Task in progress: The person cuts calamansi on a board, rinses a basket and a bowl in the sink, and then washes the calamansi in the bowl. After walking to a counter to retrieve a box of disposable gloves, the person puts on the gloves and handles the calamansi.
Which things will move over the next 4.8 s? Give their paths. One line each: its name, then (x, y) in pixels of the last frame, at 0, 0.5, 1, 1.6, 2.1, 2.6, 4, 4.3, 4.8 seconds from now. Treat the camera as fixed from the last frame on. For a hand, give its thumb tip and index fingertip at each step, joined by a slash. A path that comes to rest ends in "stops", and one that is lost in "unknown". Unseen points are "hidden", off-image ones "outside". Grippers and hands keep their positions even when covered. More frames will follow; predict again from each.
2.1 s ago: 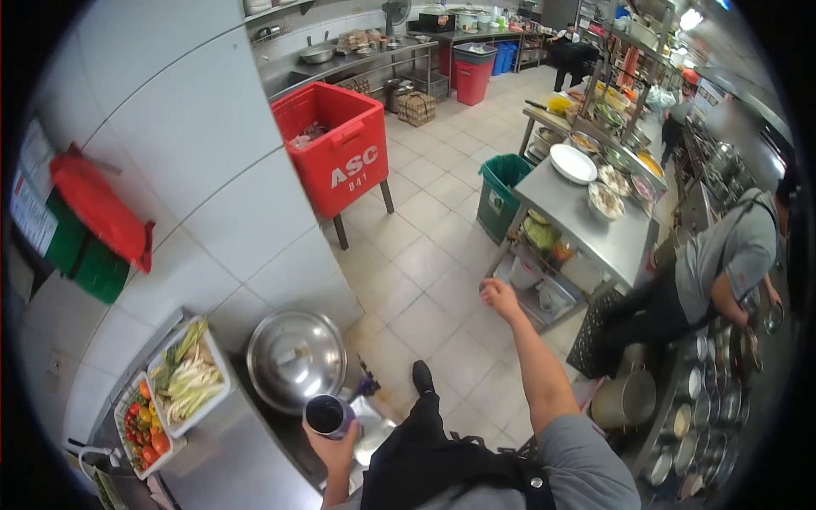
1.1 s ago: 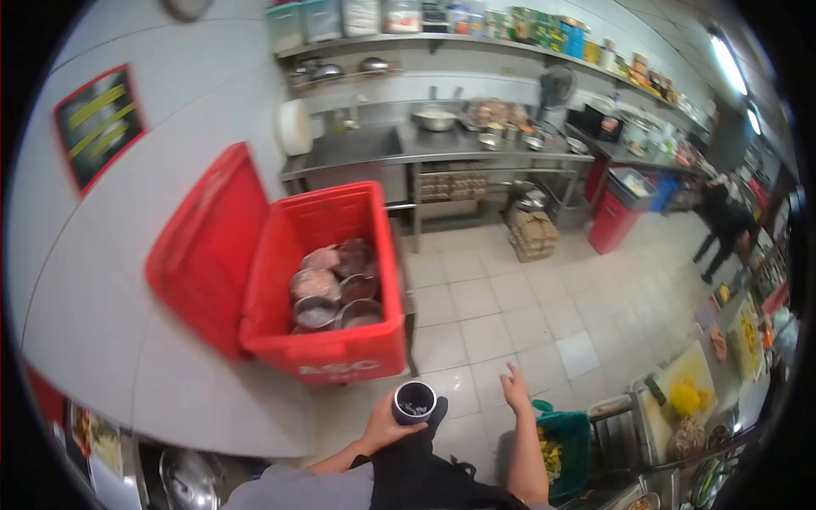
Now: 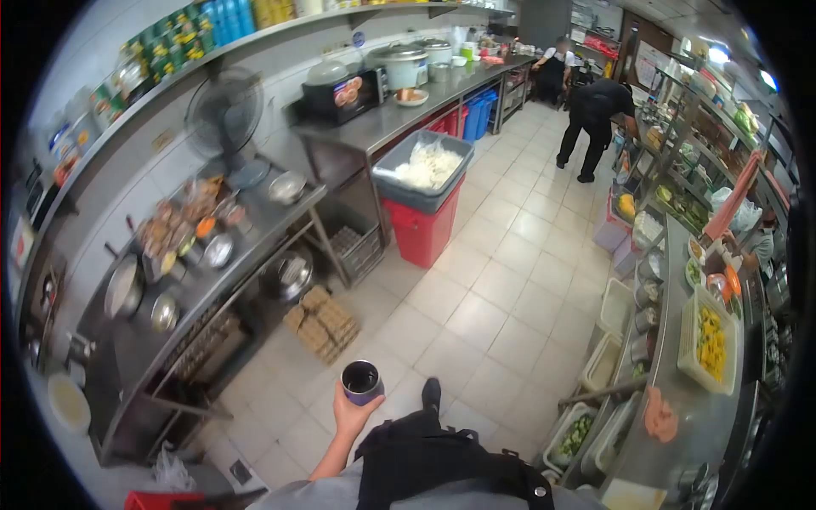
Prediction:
purple tumbler: (362, 382) (503, 175) (503, 139) (524, 92) (493, 66) (479, 60) (470, 58) stops
left hand: (384, 393)/(354, 372) (517, 174)/(501, 156) (514, 132)/(501, 125) (516, 98)/(511, 95) (487, 110)/(484, 115) (481, 103)/(479, 106) (501, 97)/(498, 101) (498, 99)/(495, 103) (476, 105)/(478, 109)
right hand: (484, 440)/(495, 438) (532, 301)/(543, 301) (513, 123)/(515, 114) (521, 85)/(526, 84) (494, 61)/(495, 60) (479, 56)/(482, 54) (494, 94)/(493, 97) (485, 93)/(484, 93) (478, 107)/(482, 114)

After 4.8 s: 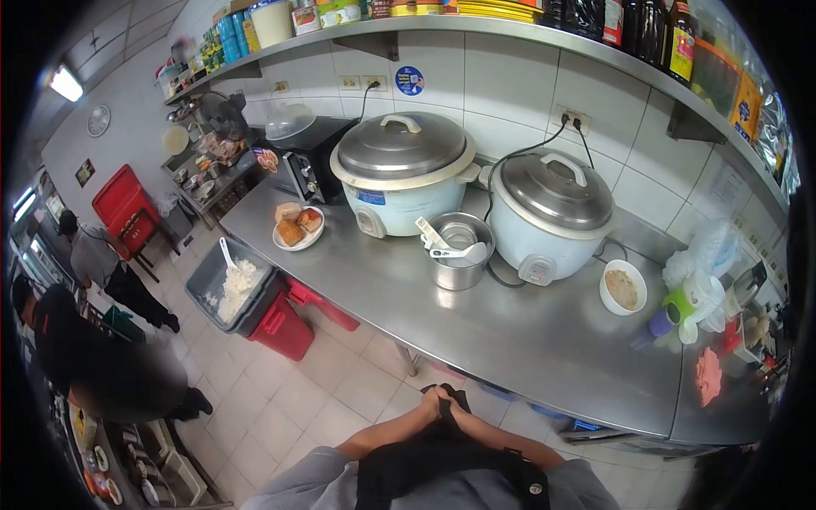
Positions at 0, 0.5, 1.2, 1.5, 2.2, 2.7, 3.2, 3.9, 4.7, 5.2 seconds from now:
yellow glove pack: (497, 4) (497, 4) (497, 4) (490, 1) (378, 286) (359, 293) (335, 303) (344, 257) (365, 246) (368, 203)
yellow glove pack: (497, 9) (497, 9) (497, 9) (497, 9) (497, 9) (497, 9) (497, 9) (497, 9) (413, 148) (380, 222)
left hand: (434, 378)/(441, 385) (438, 387)/(435, 392) (380, 420)/(365, 421) (386, 412)/(371, 414) (361, 279)/(361, 272) (339, 286)/(363, 282) (353, 297)/(380, 294) (316, 261)/(325, 253) (324, 237)/(339, 225) (370, 237)/(351, 220)
right hand: (436, 384)/(424, 395) (430, 390)/(428, 394) (500, 10)/outside (515, 5)/outside (431, 334)/(421, 317) (441, 405)/(445, 406) (434, 394)/(434, 387) (426, 89)/(447, 52) (436, 187)/(416, 181) (466, 157)/(450, 139)

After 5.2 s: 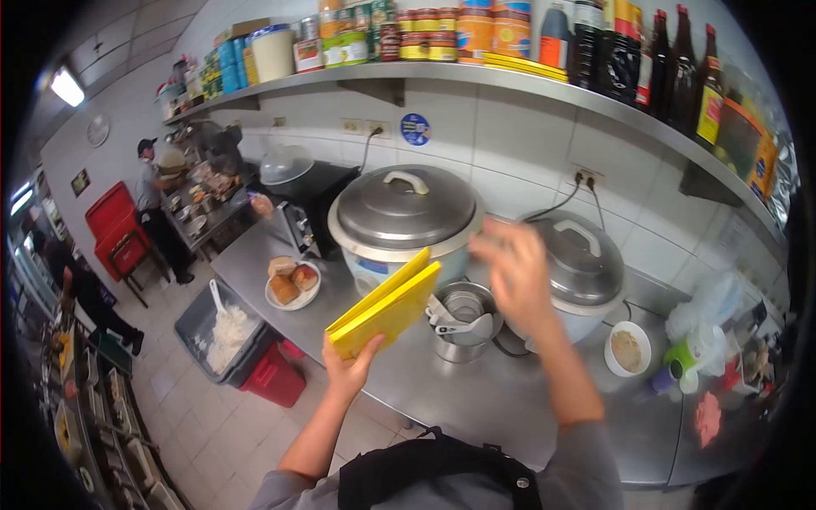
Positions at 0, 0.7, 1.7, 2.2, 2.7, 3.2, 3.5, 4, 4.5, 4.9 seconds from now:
yellow glove pack: (376, 293) hidden (331, 298) (319, 320) (369, 49) (391, 39) stops
yellow glove pack: (389, 314) (349, 369) (337, 313) (309, 345) (352, 67) (387, 33) stops
yellow glove pack: (525, 62) (485, 98) (357, 337) (302, 363) (341, 79) (378, 34) stops
opened yellow glove pack: (525, 71) (525, 71) (525, 71) (525, 71) (525, 71) (525, 71) (510, 60) (480, 46) (490, 31) (485, 51)
left hand: (380, 337)/(357, 316) (336, 374)/(323, 359) (356, 355)/(329, 322) (309, 310)/(323, 282) (309, 361)/(300, 316) (275, 415)/(264, 387) (290, 397)/(280, 367) (294, 405)/(290, 378) (306, 399)/(302, 375) (315, 397)/(314, 373)
right hand: (495, 258)/(479, 238) (518, 149)/(497, 130) (402, 340)/(405, 302) (352, 376)/(335, 338) (390, 76)/(367, 57) (471, 27)/(498, 28) (517, 61)/(543, 61) (506, 30)/(516, 37) (519, 15)/(527, 12) (544, 59)/(544, 52)

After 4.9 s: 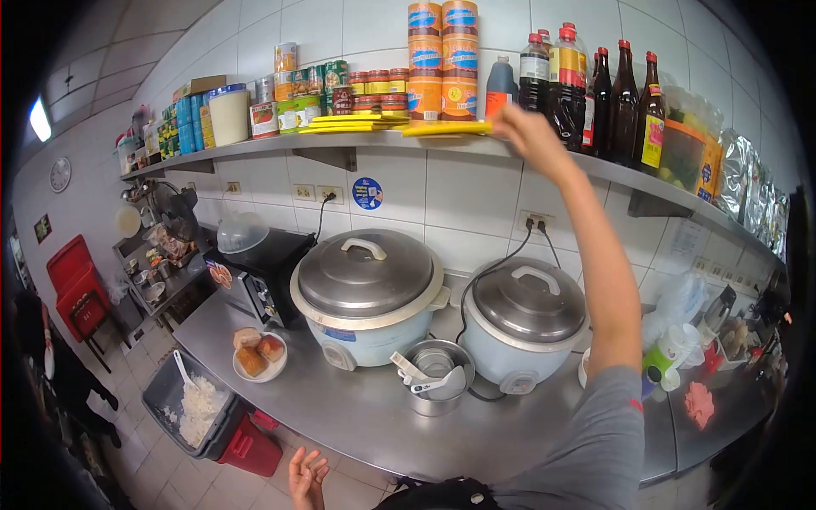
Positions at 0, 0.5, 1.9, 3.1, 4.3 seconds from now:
opened yellow glove pack: (447, 129) (342, 389) (319, 412) (307, 410) (446, 138)
clear disposable plastic gloves: hidden hidden (360, 396) (451, 369) (505, 372)
left hand: (307, 468)/(300, 445) (271, 399)/(321, 376) (292, 430)/(303, 413) (285, 431)/(285, 418) (482, 371)/(473, 351)
right hand: (496, 123)/(496, 116) (402, 398)/(398, 394) (359, 395)/(357, 392) (483, 329)/(481, 317) (537, 352)/(533, 344)

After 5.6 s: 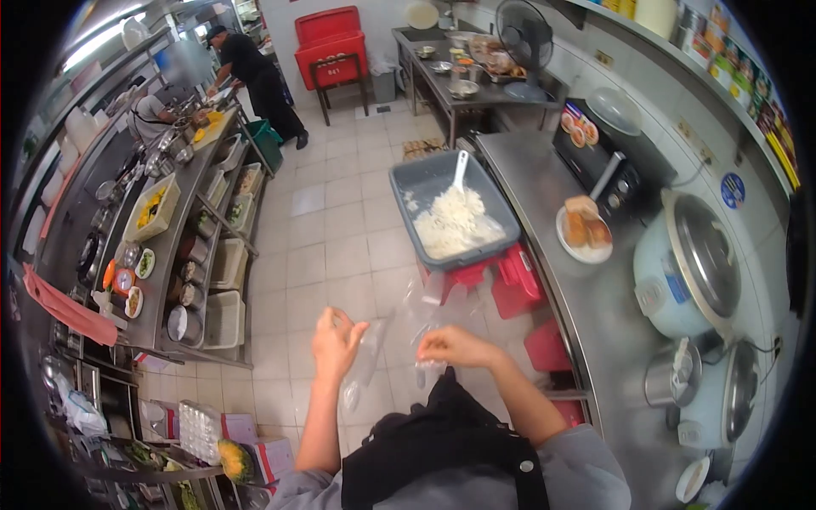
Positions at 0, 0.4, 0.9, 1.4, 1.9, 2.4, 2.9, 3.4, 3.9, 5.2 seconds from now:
clear disposable plastic gloves: (402, 338) (340, 252) (337, 158) (326, 107) (330, 79) (325, 68) (330, 48) (333, 49) (348, 45) (366, 48)
left hand: (360, 319)/(345, 325) (328, 233)/(328, 227) (321, 150)/(321, 152) (327, 95)/(325, 98) (332, 73)/(328, 75) (325, 61)/(325, 63) (330, 45)/(329, 47) (326, 46)/(327, 47) (343, 46)/(345, 43) (360, 47)/(366, 42)
right hand: (423, 350)/(422, 350) (357, 233)/(359, 236) (337, 104)/(329, 109) (373, 162)/(374, 169) (384, 126)/(391, 132) (367, 92)/(371, 90) (332, 40)/(331, 42) (339, 45)/(341, 46) (349, 45)/(348, 44) (374, 47)/(372, 50)

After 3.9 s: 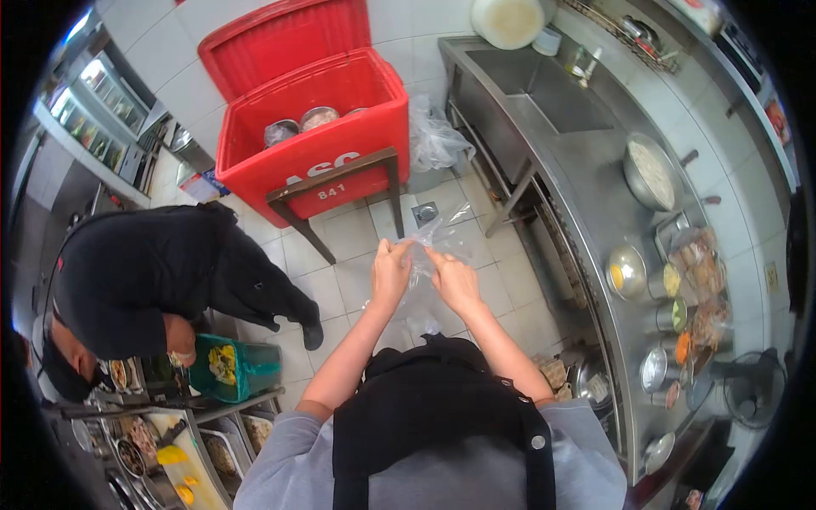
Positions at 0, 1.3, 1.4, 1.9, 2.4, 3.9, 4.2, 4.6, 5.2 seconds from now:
clear disposable plastic gloves: (431, 261) (507, 289) (514, 287) (524, 275) (524, 273) (509, 271) (508, 265) (515, 268) (497, 270)
left hand: (405, 257)/(411, 239) (496, 307)/(518, 287) (499, 308)/(519, 289) (511, 314)/(527, 295) (521, 324)/(540, 304) (513, 320)/(531, 315) (504, 294)/(504, 285) (512, 286)/(506, 280) (519, 302)/(511, 301)
right hand: (437, 267)/(428, 249) (525, 272)/(504, 258) (530, 274)/(510, 258) (553, 270)/(530, 250) (558, 265)/(529, 241) (516, 246)/(507, 235) (481, 249)/(508, 230) (528, 239)/(520, 234) (528, 233)/(498, 231)

